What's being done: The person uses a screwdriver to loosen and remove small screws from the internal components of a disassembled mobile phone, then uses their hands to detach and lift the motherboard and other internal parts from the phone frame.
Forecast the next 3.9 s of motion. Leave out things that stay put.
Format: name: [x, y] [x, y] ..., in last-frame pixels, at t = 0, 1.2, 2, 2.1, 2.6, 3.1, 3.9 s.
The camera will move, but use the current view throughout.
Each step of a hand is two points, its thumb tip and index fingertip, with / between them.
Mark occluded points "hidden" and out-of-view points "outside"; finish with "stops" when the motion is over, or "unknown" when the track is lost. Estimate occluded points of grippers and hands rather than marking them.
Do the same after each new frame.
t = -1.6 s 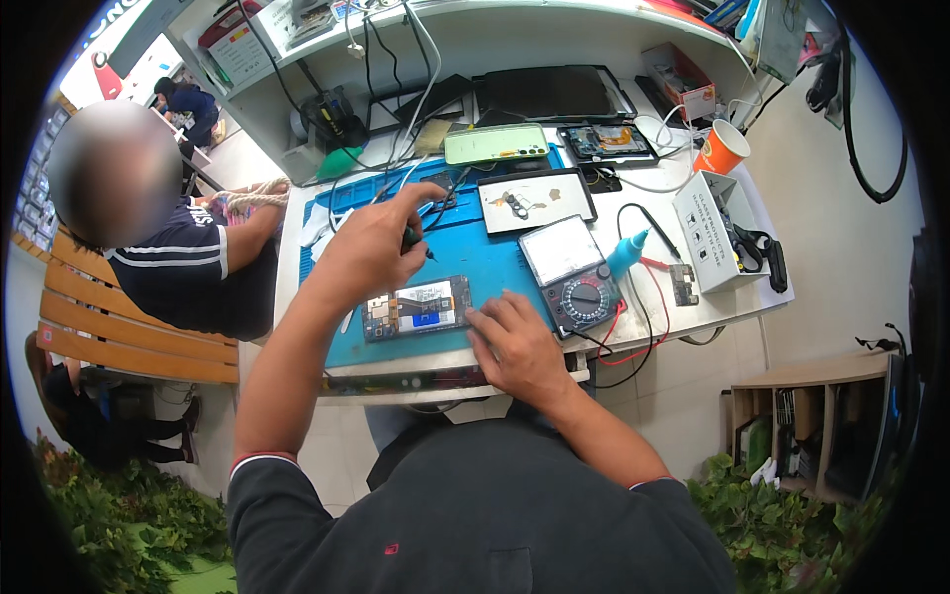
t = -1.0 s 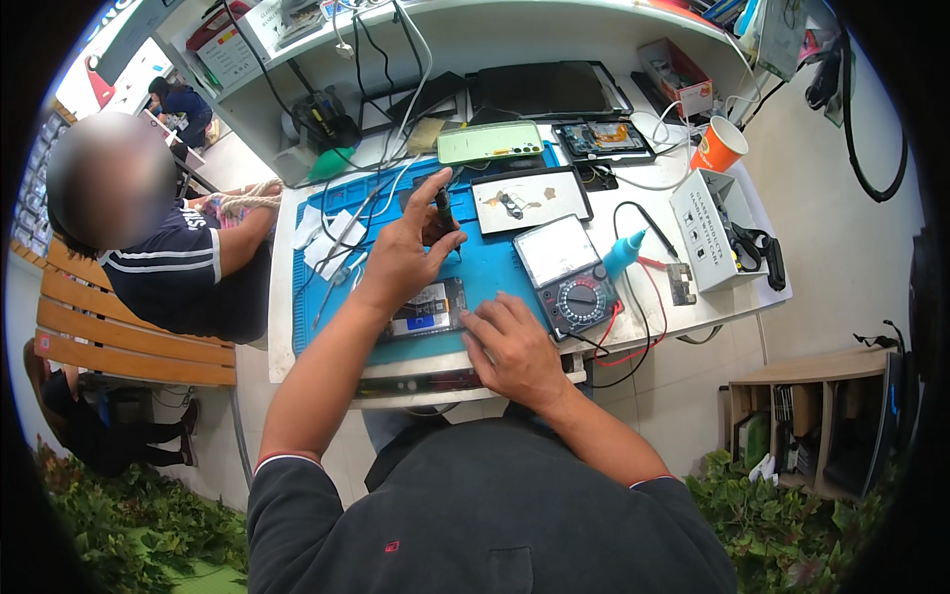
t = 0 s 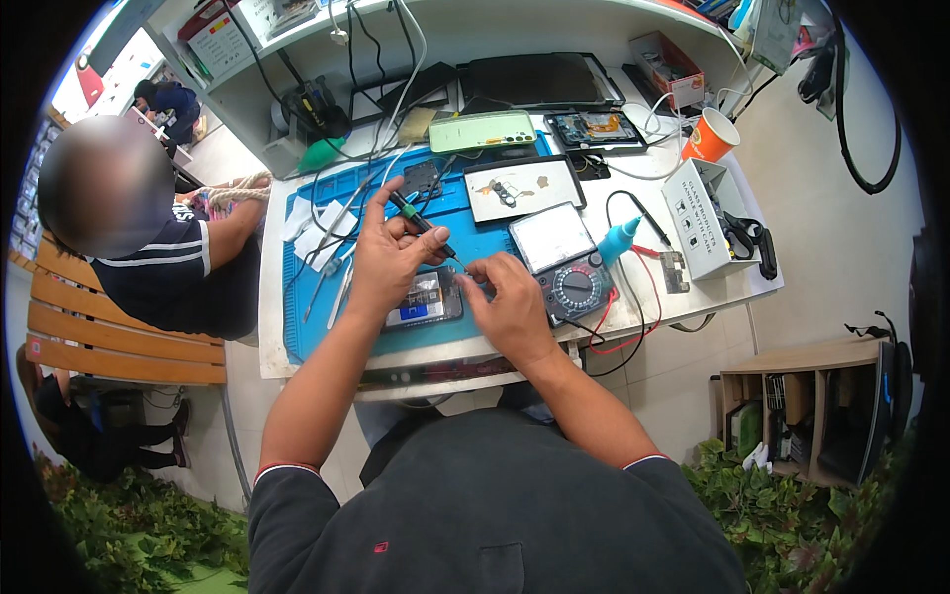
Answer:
black and green precision screwdriver: [420, 224] [394, 219] [404, 216] [409, 217] [415, 215] [398, 236] [405, 239]
left hand: [443, 230]/[401, 184] [414, 223]/[367, 176] [423, 221]/[379, 174] [424, 222]/[381, 174] [431, 221]/[390, 172] [415, 247]/[375, 199] [421, 255]/[384, 200]
right hand: [463, 281]/[472, 273] [489, 298]/[479, 282] [471, 309]/[470, 289] [461, 313]/[470, 292] stops

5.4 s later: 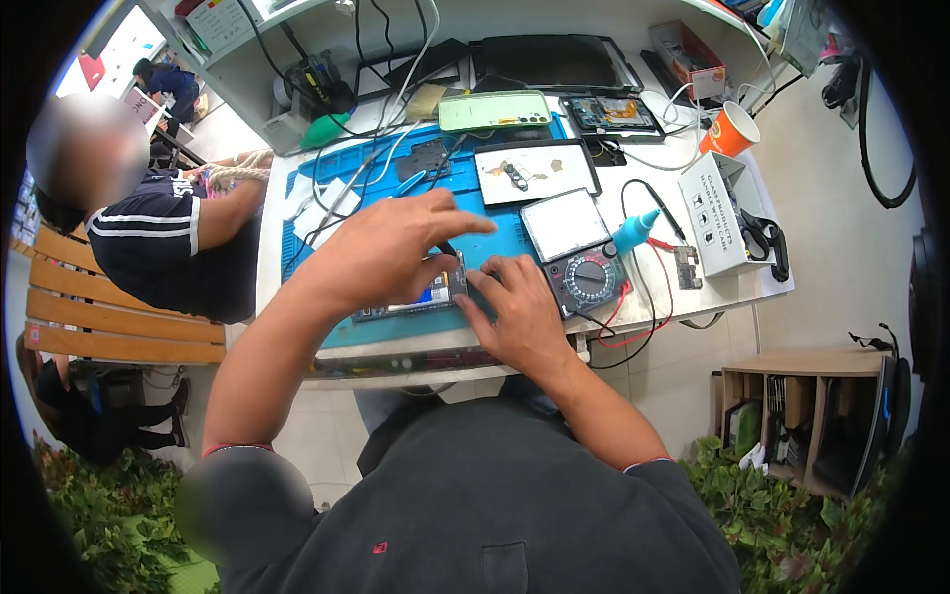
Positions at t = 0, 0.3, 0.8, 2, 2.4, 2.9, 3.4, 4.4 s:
black and green precision screwdriver: [444, 247] [450, 237] [443, 238] [459, 204] [390, 208] [403, 226] [409, 229] hidden
left hand: [449, 253]/[483, 233] [446, 259]/[478, 234] [449, 253]/[483, 232] [471, 229]/[464, 159] [416, 218]/[373, 157] [430, 241]/[393, 186] [433, 246]/[398, 186] [439, 289]/[443, 273]

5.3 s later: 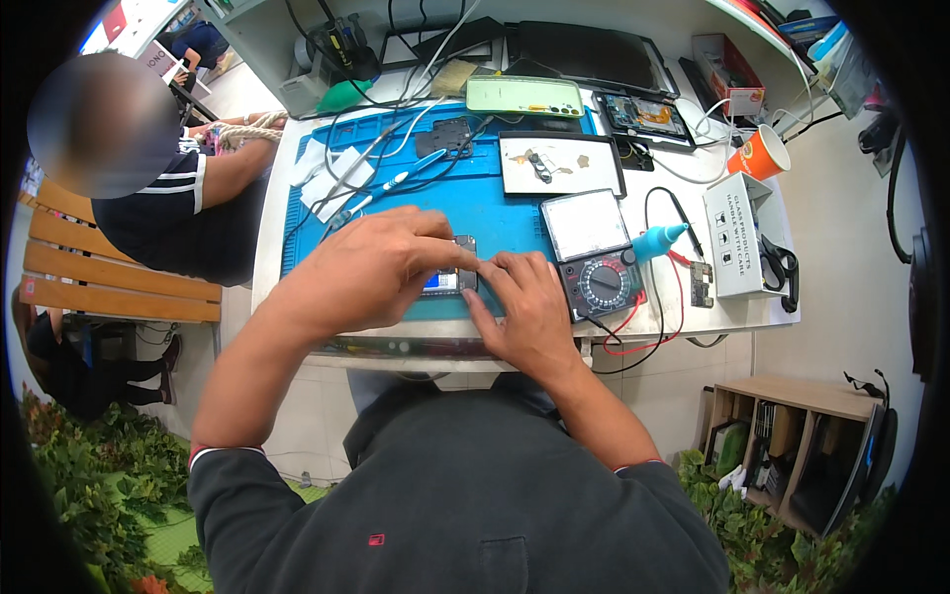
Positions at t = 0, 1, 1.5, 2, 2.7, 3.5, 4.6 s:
black and green precision screwdriver: hidden hidden hidden [411, 225] [388, 236] [418, 240] hidden
left hand: [444, 275]/[464, 257] [462, 266]/[483, 250] [462, 264]/[489, 253] [423, 239]/[454, 194] [415, 259]/[397, 201] [449, 254]/[409, 201] [443, 270]/[438, 257]
right hand: [473, 296]/[480, 266] [475, 295]/[479, 266] [478, 292]/[478, 268] [481, 291]/[474, 272] [485, 295]/[476, 280] stops

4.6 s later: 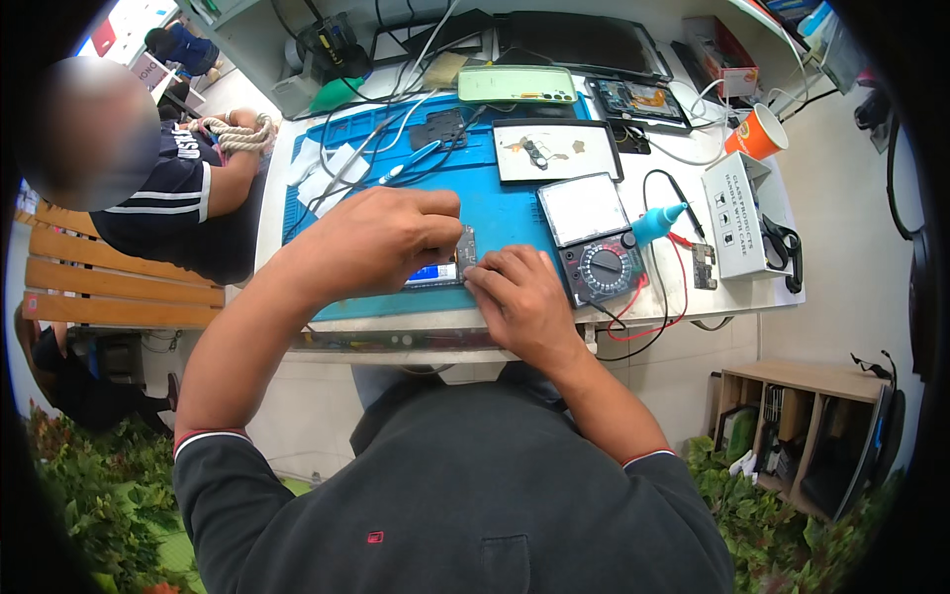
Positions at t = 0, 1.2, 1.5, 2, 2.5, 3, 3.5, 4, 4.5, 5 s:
black and green precision screwdriver: hidden hidden hidden hidden hidden hidden [417, 228] [381, 234] [376, 245] [407, 239]
left hand: [441, 260]/[435, 247] [445, 260]/[458, 241] [437, 259]/[451, 242] [468, 251]/[453, 236] [473, 241]/[451, 228] [459, 250]/[455, 236] [442, 239]/[430, 220] [415, 242]/[405, 216] [401, 247]/[396, 228] [430, 246]/[392, 202]
right hand: [475, 287]/[472, 273] [474, 288]/[470, 276] [476, 290]/[470, 277] [473, 289]/[469, 276] [458, 266]/[456, 247] [462, 265]/[464, 254] [477, 266]/[471, 257] [466, 270]/[466, 261] [482, 267]/[483, 259] [485, 266]/[485, 258]

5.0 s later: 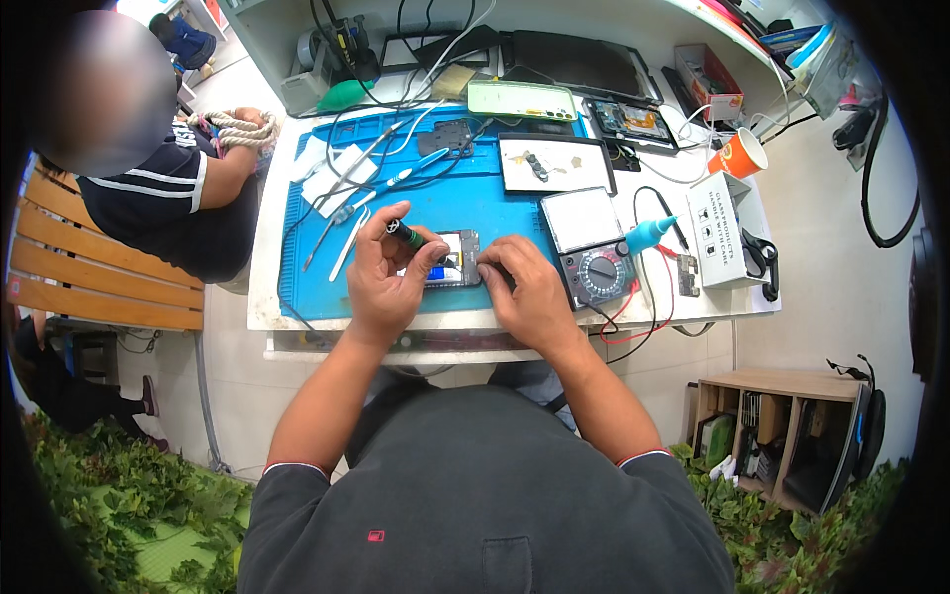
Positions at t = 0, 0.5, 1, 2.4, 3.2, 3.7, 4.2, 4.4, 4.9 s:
black and green precision screwdriver: [416, 241] [405, 220] [407, 218] [405, 228] [447, 246] hidden hidden hidden hidden
left hand: [437, 248]/[403, 203] [423, 221]/[386, 180] [425, 214]/[393, 179] [426, 230]/[386, 186] [461, 252]/[447, 214] [465, 261]/[469, 246] [459, 265]/[462, 249] [466, 265]/[472, 244] [461, 257]/[474, 245]
right hand: [486, 271]/[486, 263] [484, 273]/[485, 263] [474, 281]/[482, 265] stops

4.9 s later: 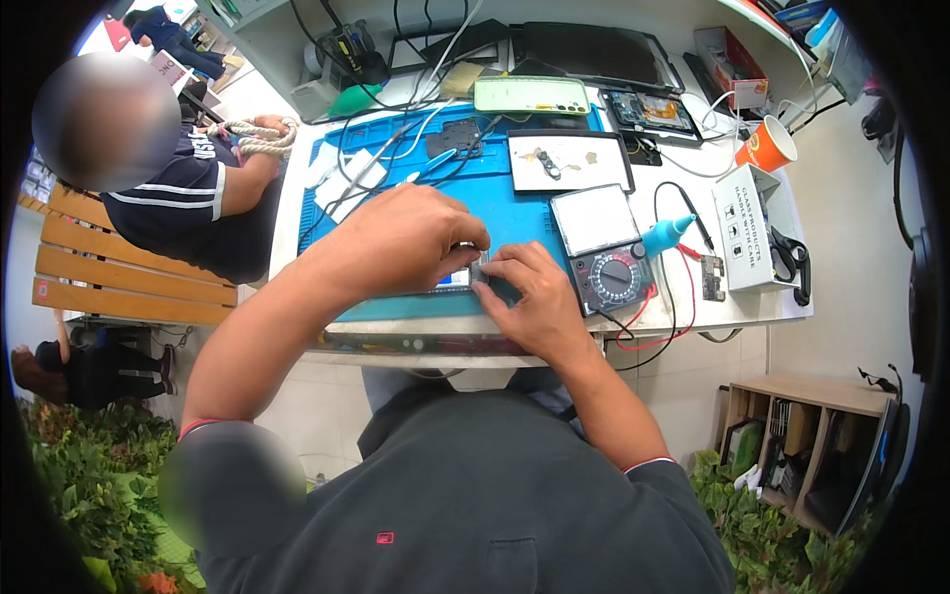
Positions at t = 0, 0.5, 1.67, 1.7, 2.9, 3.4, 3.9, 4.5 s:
right hand: [482, 288]/[487, 271] [479, 288]/[485, 271] [479, 287]/[485, 268] [479, 287]/[485, 269] [471, 271]/[471, 258] [474, 268]/[473, 251] [474, 274]/[474, 260] [511, 289]/[492, 269]

